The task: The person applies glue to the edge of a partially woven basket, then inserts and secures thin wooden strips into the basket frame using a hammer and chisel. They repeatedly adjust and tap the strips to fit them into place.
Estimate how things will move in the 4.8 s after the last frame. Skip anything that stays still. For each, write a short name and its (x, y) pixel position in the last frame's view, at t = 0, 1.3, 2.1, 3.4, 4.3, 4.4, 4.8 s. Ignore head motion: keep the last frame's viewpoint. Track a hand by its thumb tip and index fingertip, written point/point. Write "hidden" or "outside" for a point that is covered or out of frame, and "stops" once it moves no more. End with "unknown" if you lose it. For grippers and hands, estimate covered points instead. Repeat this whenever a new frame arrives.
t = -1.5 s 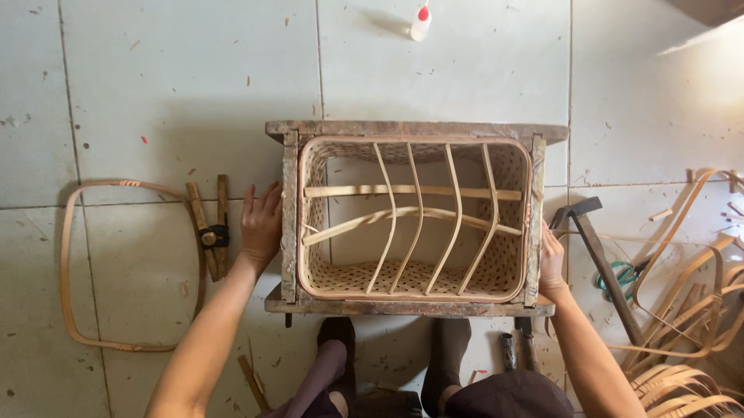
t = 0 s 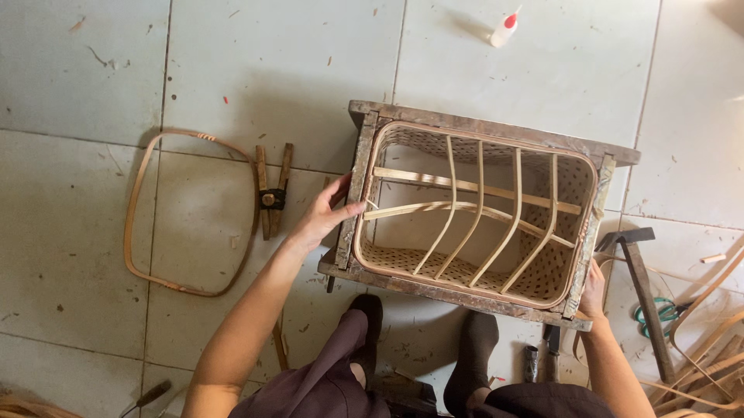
woven basket in wooden mold: (471, 217) (432, 206) (440, 208) (443, 208) (455, 212) (457, 210) (379, 120)
hammer with wooden handle: (643, 290) (643, 290) (624, 288) (586, 301) (562, 173) (590, 172) (637, 297)
left hand: (362, 209)/(356, 176) (461, 303)/(496, 297) (493, 304)/(534, 305) (491, 308)/(528, 303) (497, 303)/(532, 293) (504, 299)/(528, 290) (386, 212)/(390, 218)
right hand: (566, 261)/(567, 248) (535, 264)/(546, 240) (607, 271)/(630, 258) (579, 315)/(587, 296) (555, 192)/(564, 157) (581, 193)/(598, 163) (630, 310)/(648, 298)

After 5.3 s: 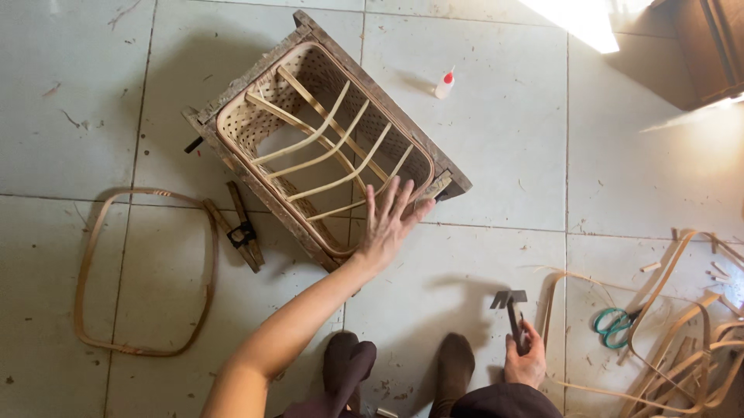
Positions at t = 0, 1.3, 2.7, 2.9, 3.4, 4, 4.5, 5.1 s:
woven basket in wooden mold: (325, 145) (272, 97) (263, 84) (236, 56) (260, 50) stops
hammer with wooden handle: (514, 322) (514, 331) (514, 338) (501, 349) (663, 185) outside outside (711, 170)
woven basket in wooden mold: (715, 49) (715, 49) (715, 49) (715, 49) (715, 49) (715, 49) outside outside
left hand: (388, 225)/(434, 199) (302, 210)/(297, 185) (333, 162)/(372, 159) (288, 117)/(340, 122) (367, 196)/(384, 185) (377, 234)/(415, 184) (387, 232)/(423, 181) (413, 161)/(419, 136)
right hand: (509, 335)/(526, 322) (509, 338)/(521, 322) (511, 354)/(522, 335) (502, 375)/(510, 363) (614, 235)/(606, 247) (737, 121)/(731, 128) (723, 112)/(721, 123) (628, 208)/(627, 212)

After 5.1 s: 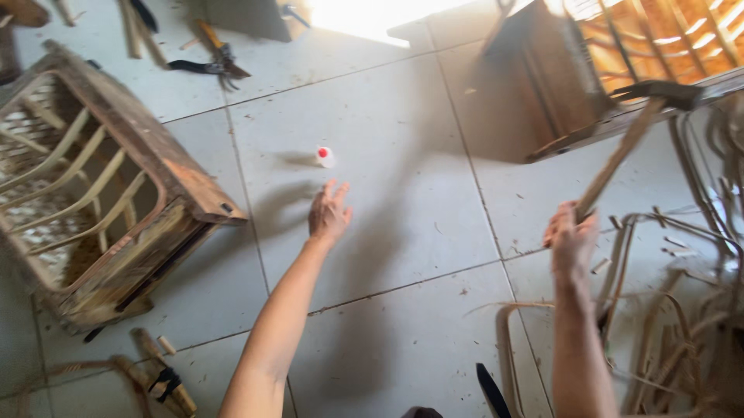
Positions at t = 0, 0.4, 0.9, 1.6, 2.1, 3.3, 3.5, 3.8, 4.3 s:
hammer with wooden handle: (622, 151) (569, 266) (555, 307) (591, 384) (500, 398) (595, 396) (600, 417) stops
woven basket in wooden mold: (628, 64) (597, 125) (572, 165) (572, 165) (572, 165) (417, 220) (407, 198) (380, 226) (375, 255)
small glue bottle with red cap: (325, 157) (325, 157) (325, 157) (279, 139) (239, 140) stops
left hand: (350, 210)/(346, 184) (382, 207)/(391, 184) (385, 189)/(388, 173) (299, 155)/(280, 139) (478, 200)/(475, 177) (386, 288)/(399, 266) (425, 288)/(412, 268) (351, 305)/(349, 281) (410, 306)/(421, 280)
right hand: (565, 201)/(566, 205) (513, 338)/(513, 338) (498, 379)/(500, 374) outside outside (493, 396)/(520, 385) (491, 386)/(517, 375) (514, 403)/(538, 392) (527, 395)/(546, 384)

